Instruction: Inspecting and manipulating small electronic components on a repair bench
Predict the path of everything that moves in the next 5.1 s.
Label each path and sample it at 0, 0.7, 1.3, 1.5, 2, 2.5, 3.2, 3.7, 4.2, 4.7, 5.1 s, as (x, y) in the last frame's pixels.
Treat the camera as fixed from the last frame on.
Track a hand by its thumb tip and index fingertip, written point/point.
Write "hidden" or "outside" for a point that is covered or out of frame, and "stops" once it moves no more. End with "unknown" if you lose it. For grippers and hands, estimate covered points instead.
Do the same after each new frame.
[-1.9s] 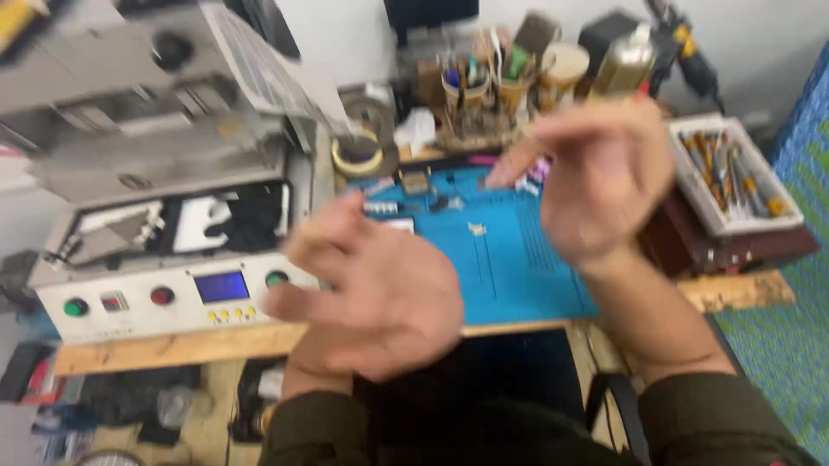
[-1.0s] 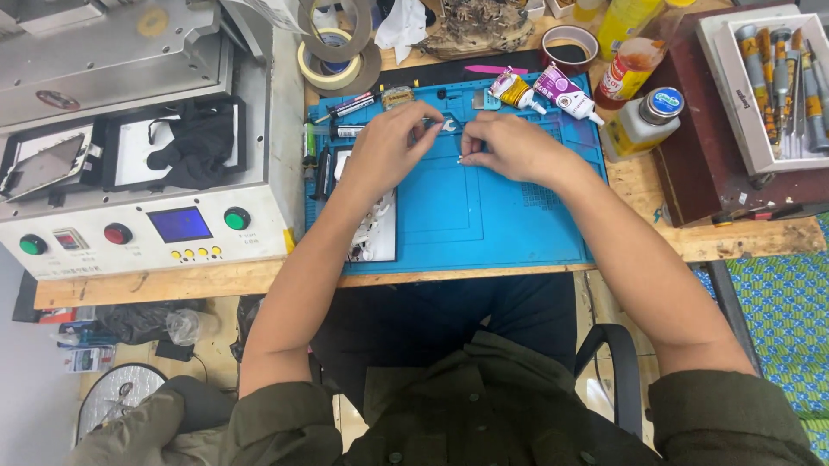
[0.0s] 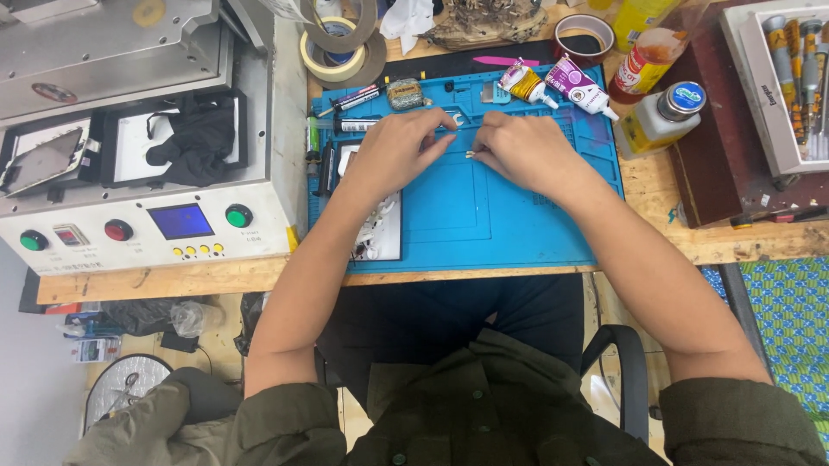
small gold metal strip: (469, 154) (469, 154) (469, 154) (469, 154) (469, 154) (469, 154) (457, 152) (443, 144) (447, 134) stops
left hand: (446, 139)/(453, 129) (445, 144)/(451, 133) (445, 149)/(453, 135) (445, 148)/(453, 134) (444, 151)/(452, 137) (444, 151)/(451, 135) (448, 143)/(452, 131) (463, 159)/(466, 136) (462, 142)/(461, 122) (452, 133)/(454, 124) (454, 137)/(456, 128)
right hand: (483, 156)/(485, 152) (482, 158)/(485, 154) (481, 161)/(485, 157) (480, 160)/(483, 156) (478, 160)/(480, 154) (478, 161)/(484, 159) (469, 153)/(473, 152) (460, 143)/(463, 145) (464, 138)/(465, 130) (468, 128)/(462, 124) (471, 118)/(464, 120)

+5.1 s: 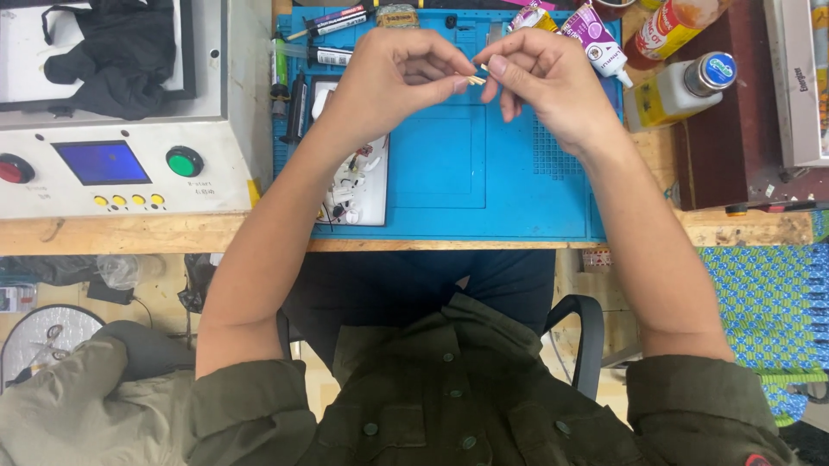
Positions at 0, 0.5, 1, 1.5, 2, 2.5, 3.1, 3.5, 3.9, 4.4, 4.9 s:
small gold metal strip: (474, 80) (471, 75) (470, 78) (468, 76) (468, 79) (464, 82) (469, 92) (511, 154) (546, 206) (551, 276) (565, 312)
small gold metal strip: hidden hidden hidden hidden hidden hidden (597, 143) (609, 219) stops
small gold metal strip: hidden hidden hidden hidden hidden hidden hidden hidden (639, 229) (630, 220) (621, 212)
left hand: (469, 83)/(473, 73) (464, 81)/(467, 69) (466, 81)/(469, 70) (467, 87)/(471, 56) (466, 87)/(471, 64) (465, 84)/(468, 69) (469, 89)/(471, 83) (536, 206)/(548, 203) (542, 211)/(551, 184) (546, 279)/(535, 239) (554, 318)/(559, 286)
right hand: (489, 62)/(478, 63) (493, 61)/(489, 52) (480, 78)/(472, 90) (477, 82)/(475, 86) (475, 84)/(471, 91) (470, 86)/(466, 89) (594, 147)/(603, 151) (608, 227)/(620, 216) (638, 230)/(647, 220) (613, 221)/(612, 211) (576, 312)/(580, 295)

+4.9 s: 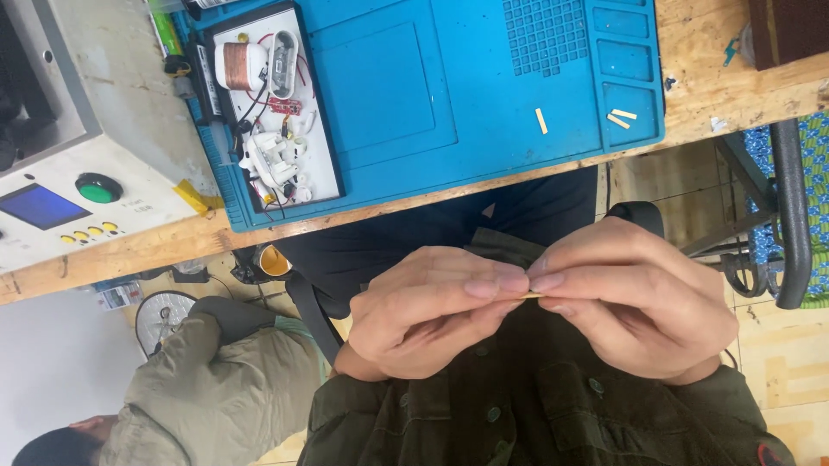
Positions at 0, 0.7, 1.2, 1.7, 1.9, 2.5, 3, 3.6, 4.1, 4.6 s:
small gold metal strip: (530, 295) (531, 309) (523, 315) (523, 319) (525, 321) (529, 323) (527, 346) (526, 343) (522, 340) (467, 248)
left hand: (515, 306)/(494, 282) (515, 325)/(492, 304) (510, 330)/(485, 309) (511, 335)/(481, 318) (512, 336)/(484, 325) (507, 331)/(478, 328) (524, 360)/(477, 348) (514, 357)/(507, 333) (508, 350)/(498, 325) (477, 253)/(464, 238)
right hand: (543, 295)/(547, 272) (545, 310)/(545, 286) (545, 312)/(539, 288) (539, 318)/(539, 293) (538, 320)/(540, 296) (538, 325)/(539, 301) (541, 345)/(542, 318) (548, 339)/(539, 321) (579, 337)/(536, 313) (486, 248)/(476, 249)

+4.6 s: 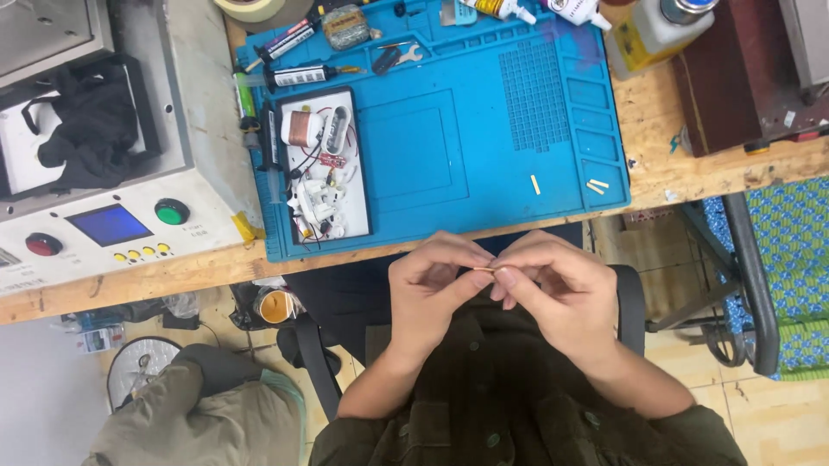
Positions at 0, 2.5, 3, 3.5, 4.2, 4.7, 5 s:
small gold metal strip: (483, 269) hidden hidden hidden (467, 338) (451, 353) (448, 368)
small gold metal strip: (535, 184) hidden (550, 172) (586, 178) stops
silver razor blade: (457, 12) hidden hidden hidden (495, 341) (488, 350) (467, 372)
left hand: (491, 275)/(480, 262) (536, 203)/(520, 196) (550, 183)/(540, 180) (576, 189)/(586, 178) (467, 345)/(464, 329) (453, 359)/(443, 346) (446, 371)/(434, 359)

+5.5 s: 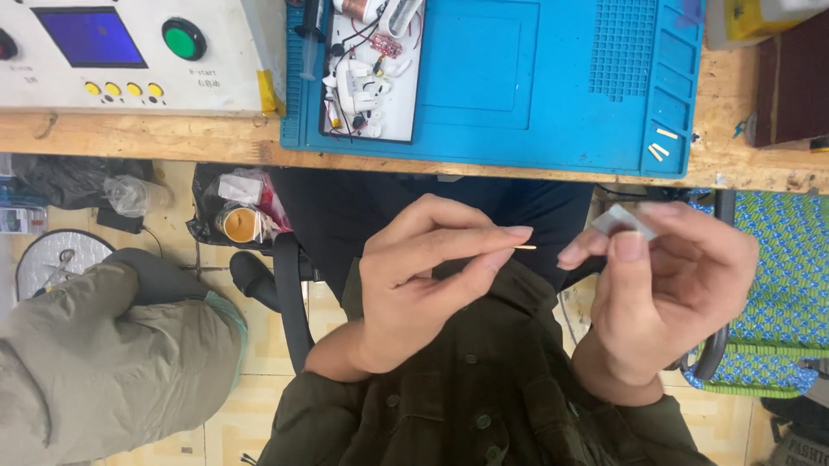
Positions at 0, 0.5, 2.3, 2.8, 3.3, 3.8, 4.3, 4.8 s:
small gold metal strip: (523, 247) (500, 244) hidden hidden hidden (492, 245) (518, 243) (530, 265)
silver razor blade: (622, 225) (514, 220) (526, 199) (521, 204) (517, 208) (513, 212) (560, 207) (568, 228)
left hand: (508, 248)/(513, 230) (481, 253)/(493, 235) (502, 236)/(503, 223) (172, 232)/(172, 239) (200, 228)/(205, 211) (482, 253)/(483, 244) (515, 270)/(515, 240) (520, 280)/(519, 268)
right hand: (628, 226)/(652, 214) (509, 238)/(513, 236) (545, 282)/(509, 208) unknown

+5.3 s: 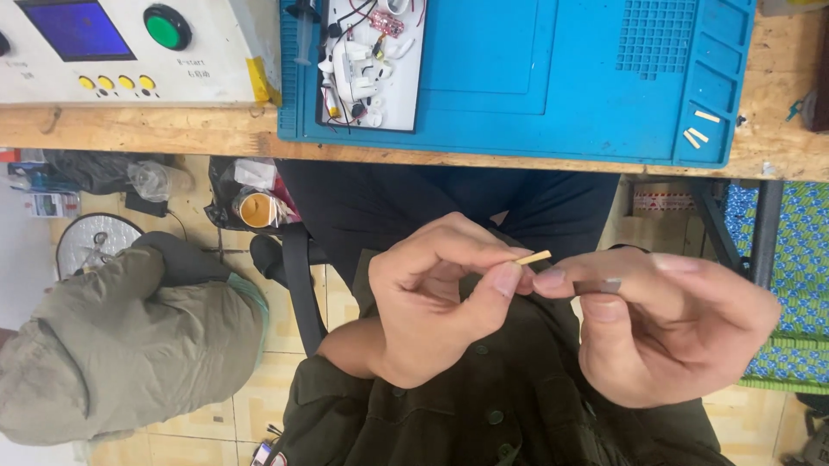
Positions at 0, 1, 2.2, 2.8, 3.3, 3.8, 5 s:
small gold metal strip: (532, 258) (533, 281) (522, 269) (521, 259) (517, 260) (516, 257) (508, 246)
silver razor blade: (597, 286) (559, 274) (537, 259) (532, 247) (526, 247) (525, 244) (515, 231)
left hand: (520, 270)/(516, 258) (536, 289)/(525, 274) (523, 278)/(511, 267) (520, 274)/(508, 257) (519, 274)/(503, 259) (516, 274)/(503, 256) (506, 260)/(499, 246)
right hand: (602, 288)/(672, 280) (562, 284)/(588, 267) (546, 262)/(566, 246) (542, 249)/(556, 234) (536, 251)/(552, 232) (534, 247)/(549, 232) (529, 229)/(539, 219)

